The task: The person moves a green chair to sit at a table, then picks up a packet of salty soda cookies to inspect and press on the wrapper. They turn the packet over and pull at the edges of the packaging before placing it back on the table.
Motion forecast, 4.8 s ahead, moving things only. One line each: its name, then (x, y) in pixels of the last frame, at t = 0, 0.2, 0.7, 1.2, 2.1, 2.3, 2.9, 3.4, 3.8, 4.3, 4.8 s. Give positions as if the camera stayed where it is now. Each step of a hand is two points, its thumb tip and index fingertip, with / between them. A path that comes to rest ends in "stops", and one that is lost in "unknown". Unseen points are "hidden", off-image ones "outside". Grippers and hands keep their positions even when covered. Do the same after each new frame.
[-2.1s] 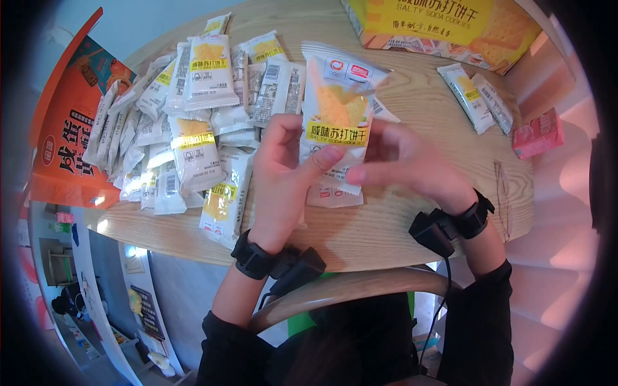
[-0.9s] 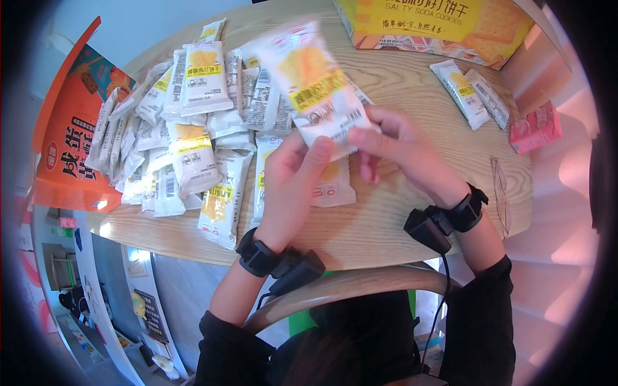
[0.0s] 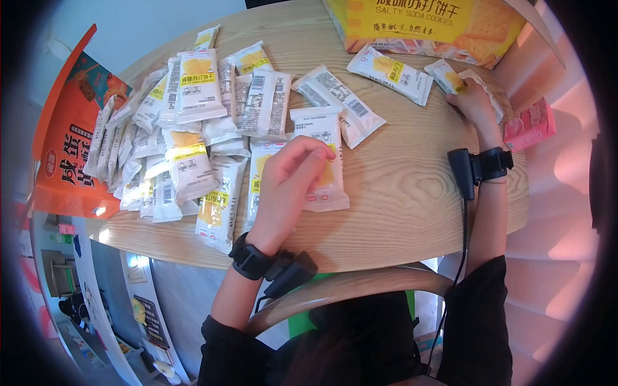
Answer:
white and yellow soda cookie packet: (449, 79) (462, 80) (347, 132) (321, 119) (324, 124) (341, 109) (344, 122) (339, 158) (346, 182) (341, 189) (350, 190)
left hand: (321, 152)/(332, 160) (322, 153)/(333, 161) (360, 189)/(360, 179) (336, 174)/(343, 154) (330, 184)/(345, 168) (333, 167)/(344, 166) (337, 170)/(348, 157) (334, 178)/(338, 159) (332, 175)/(339, 150) (333, 178)/(337, 154) (341, 189)/(352, 164)
right hand: (450, 96)/(465, 83) (452, 90)/(469, 80) (359, 147)/(349, 97) (356, 171)/(339, 156) (341, 191)/(322, 171) (349, 170)/(334, 161) (351, 152)/(333, 147) (342, 163)/(331, 159) (349, 182)/(332, 163) (362, 156)/(346, 137) (376, 157)/(340, 139)

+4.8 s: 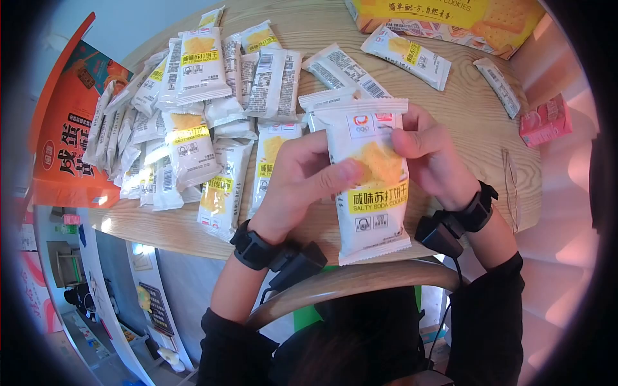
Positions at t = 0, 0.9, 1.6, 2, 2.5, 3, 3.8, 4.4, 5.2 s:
white and yellow soda cookie packet: (370, 179) (352, 201) (361, 159) (365, 170) (349, 157) (361, 170) (348, 169) (354, 136) (340, 84)
left hand: (360, 177)/(371, 148) (351, 175)/(349, 162) (325, 132)/(324, 116) (339, 143)/(339, 136) (312, 123)/(309, 111) (325, 122)/(324, 119) (311, 124)/(313, 141) (351, 145)/(361, 142) (335, 143)/(351, 140)
right hand: (401, 141)/(358, 119) (369, 181)/(374, 178) (374, 124)/(368, 118) (369, 135)/(369, 132) (375, 112)/(366, 111) (375, 126)/(378, 125) (372, 120)/(364, 130) (388, 98)/(373, 108) (369, 129)/(355, 131)

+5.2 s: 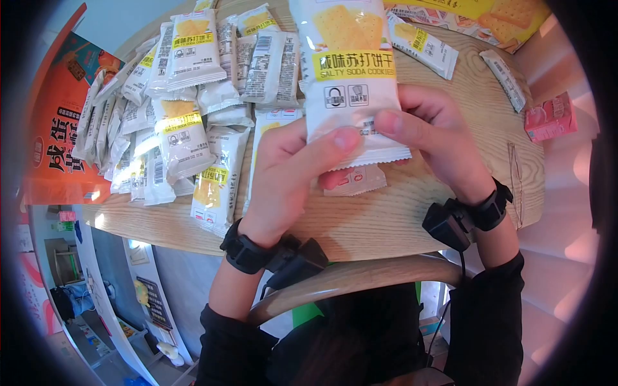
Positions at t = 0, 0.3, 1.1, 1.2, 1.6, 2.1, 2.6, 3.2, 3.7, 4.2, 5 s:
white and yellow soda cookie packet: (351, 63) (346, 64) (364, 92) (372, 94) (369, 115) (372, 132) (362, 145) (356, 145) (384, 155) (383, 173) (389, 172)
left hand: (345, 129)/(361, 126) (350, 138)/(360, 135) (367, 140)/(372, 136) (369, 139)/(379, 139) (361, 148)/(368, 128) (350, 146)/(368, 120) (369, 159)/(372, 144) (354, 139)/(366, 144) (378, 148)/(382, 121) (381, 176)/(384, 142) (368, 142)/(372, 132)
right hand: (384, 114)/(365, 117) (380, 141)/(372, 145) (390, 116)/(368, 109) (396, 108)/(375, 104) (386, 148)/(365, 144) (384, 156)/(365, 140) (386, 164)/(360, 147) (391, 117)/(366, 142) (399, 119)/(366, 116) (396, 127)/(369, 119) (387, 110)/(365, 114)

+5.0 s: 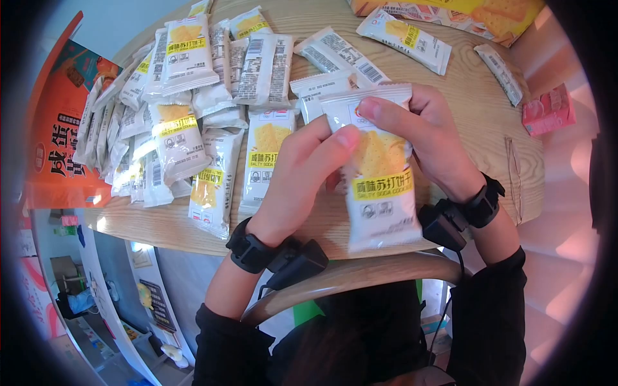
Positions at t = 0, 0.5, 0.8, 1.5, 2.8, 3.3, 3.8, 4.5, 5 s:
white and yellow soda cookie packet: (378, 169) (350, 134) (354, 156) (345, 134) (338, 92) (365, 96) (373, 112) (366, 112) (346, 142)
left hand: (355, 139)/(360, 130) (331, 114)/(322, 91) (365, 159)/(351, 123) (356, 137)/(341, 100) (334, 114)/(337, 110) (329, 115)/(352, 106) (356, 160)/(363, 139) (349, 147)/(354, 122) (346, 130)/(344, 105)
right hand: (372, 106)/(352, 112) (360, 132)/(366, 120) (360, 159)/(381, 140) (369, 127)/(364, 121) (352, 132)/(344, 95) (367, 129)/(344, 120) (376, 160)/(349, 129) (381, 131)/(354, 102) (352, 172)/(339, 136)

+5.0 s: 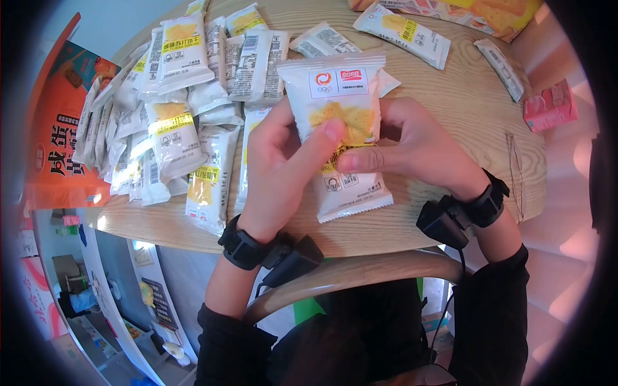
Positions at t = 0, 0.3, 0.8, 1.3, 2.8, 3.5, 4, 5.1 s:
white and yellow soda cookie packet: (340, 137) (350, 143) (347, 139) (370, 149) (360, 176) (352, 180) (348, 167) (339, 163)
left hand: (339, 124)/(338, 99) (351, 140)/(347, 106) (352, 142)/(342, 103) (355, 140)/(344, 109) (349, 118)/(341, 105) (352, 141)/(346, 131) (350, 131)/(346, 131) (319, 125)/(315, 131)
right hand: (346, 168)/(334, 131) (361, 142)/(350, 97) (361, 143)/(345, 98) (362, 159)/(352, 119) (363, 143)/(373, 122) (360, 160)/(366, 139) (358, 143)/(360, 120) (359, 120)/(357, 107)

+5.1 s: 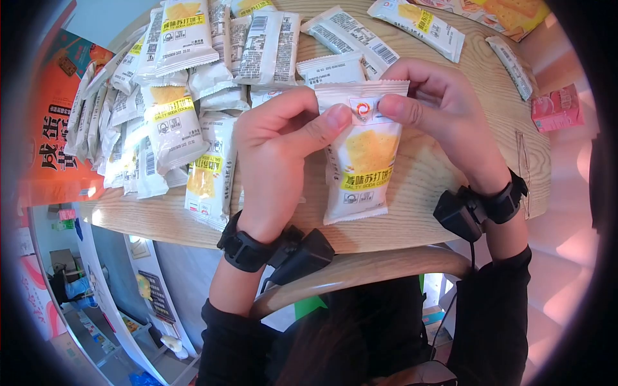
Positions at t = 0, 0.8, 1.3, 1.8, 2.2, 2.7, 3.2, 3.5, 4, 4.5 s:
white and yellow soda cookie packet: (361, 154) (375, 151) (348, 142) (363, 136) (363, 123) (355, 109) (392, 116) (390, 103) (385, 102) (373, 87)
left hand: (341, 112)/(334, 119) (380, 116)/(372, 100) (352, 119)/(341, 88) (378, 124)/(366, 107) (369, 106)/(358, 85) (347, 104)/(339, 101) (386, 118)/(372, 114) (388, 133)/(369, 122) (383, 125)/(364, 119) (372, 122)/(363, 103)
right hand: (386, 109)/(381, 95) (379, 134)/(372, 102) (366, 156)/(351, 107) (375, 149)/(363, 113) (377, 131)/(366, 97) (381, 139)/(358, 91) (390, 137)/(377, 91) (395, 114)/(379, 82) (394, 110)/(380, 78) (397, 93)/(377, 70)

